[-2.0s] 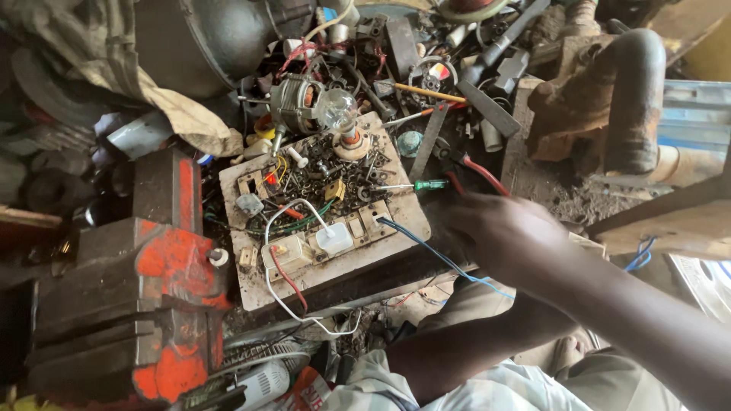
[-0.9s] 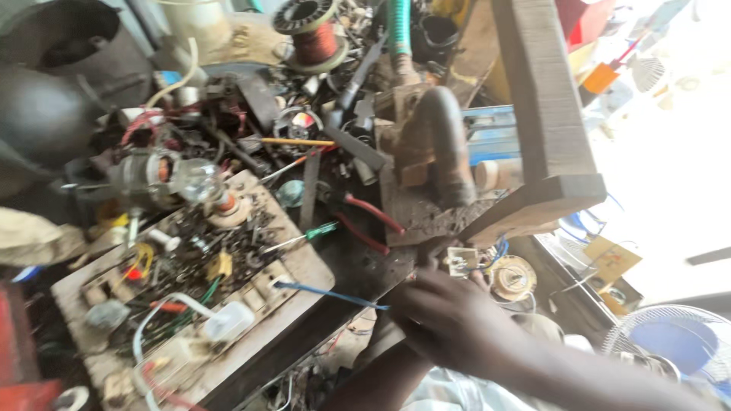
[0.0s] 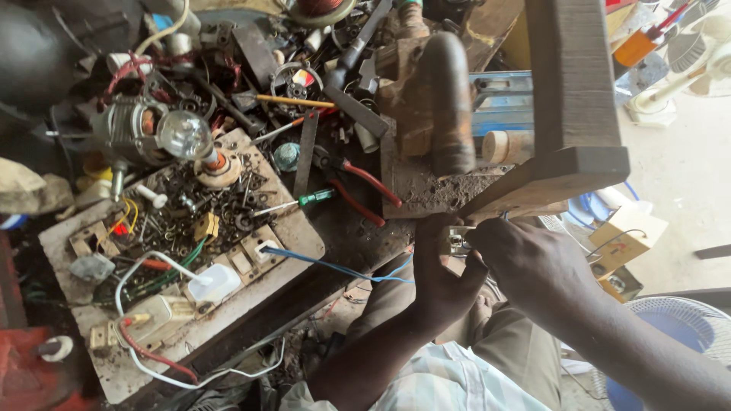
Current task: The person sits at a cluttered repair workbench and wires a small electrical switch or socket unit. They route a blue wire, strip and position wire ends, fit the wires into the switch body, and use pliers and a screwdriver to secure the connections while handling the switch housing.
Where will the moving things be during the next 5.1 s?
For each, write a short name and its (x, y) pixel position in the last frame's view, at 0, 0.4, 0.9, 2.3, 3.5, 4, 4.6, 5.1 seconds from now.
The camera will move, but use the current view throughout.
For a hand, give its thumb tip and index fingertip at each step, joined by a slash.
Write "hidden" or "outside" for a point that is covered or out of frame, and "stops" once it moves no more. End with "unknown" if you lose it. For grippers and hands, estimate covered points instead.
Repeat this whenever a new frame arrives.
left hand: (475, 255)/(459, 222) (480, 252)/(461, 221) (478, 257)/(461, 222) (483, 255)/(459, 222) (485, 255)/(459, 220) (485, 257)/(459, 220) (478, 255)/(459, 220) (491, 259)/(461, 220)
right hand: (488, 258)/(473, 238) (498, 253)/(474, 238) (486, 251)/(471, 239) (475, 251)/(469, 237) (479, 259)/(459, 233) (483, 254)/(463, 235) (478, 246)/(466, 235) (480, 259)/(466, 237)

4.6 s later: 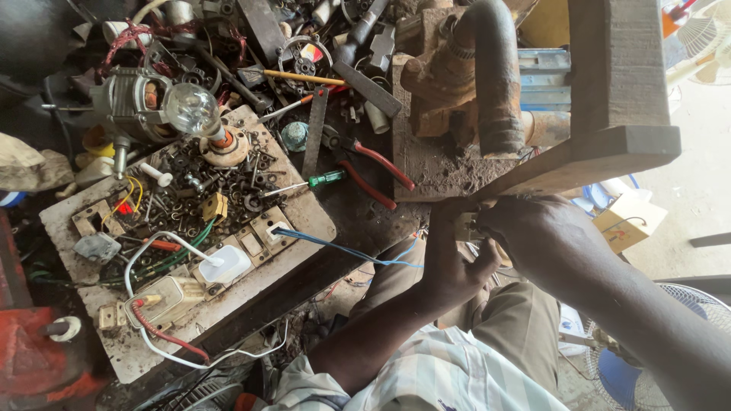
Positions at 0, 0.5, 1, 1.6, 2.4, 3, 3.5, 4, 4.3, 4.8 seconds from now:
left hand: (489, 240)/(473, 204) (503, 244)/(475, 204) (497, 241)/(472, 204) (499, 242)/(474, 202) (498, 243)/(477, 206) (498, 245)/(476, 205) (503, 242)/(477, 204) (487, 240)/(468, 200) stops
right hand: (490, 231)/(478, 220) (492, 244)/(478, 221) (489, 233)/(484, 222) (490, 242)/(483, 221) (493, 239)/(470, 220) (489, 234)/(487, 226) (498, 229)/(487, 224) (520, 249)/(525, 226) (511, 261)/(520, 240) (497, 286)/(509, 266)

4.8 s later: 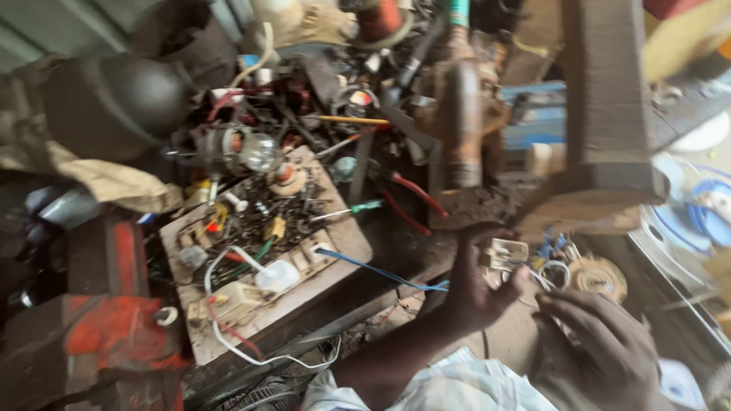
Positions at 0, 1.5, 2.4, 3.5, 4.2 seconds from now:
long red-handled screwdriver: (352, 139) (377, 217) (651, 349) (590, 305) (589, 291)
right hand: (533, 318)/(544, 298) (423, 265)/(422, 230) (705, 403)/(705, 369) (640, 361)/(647, 325) (652, 334)/(636, 298)

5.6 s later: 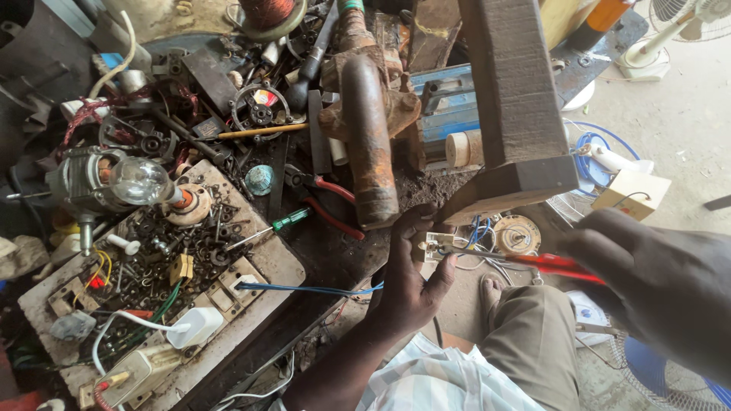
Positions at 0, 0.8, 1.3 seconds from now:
right hand: (562, 289)/(556, 252) (573, 291)/(567, 237) (574, 293)/(559, 256)

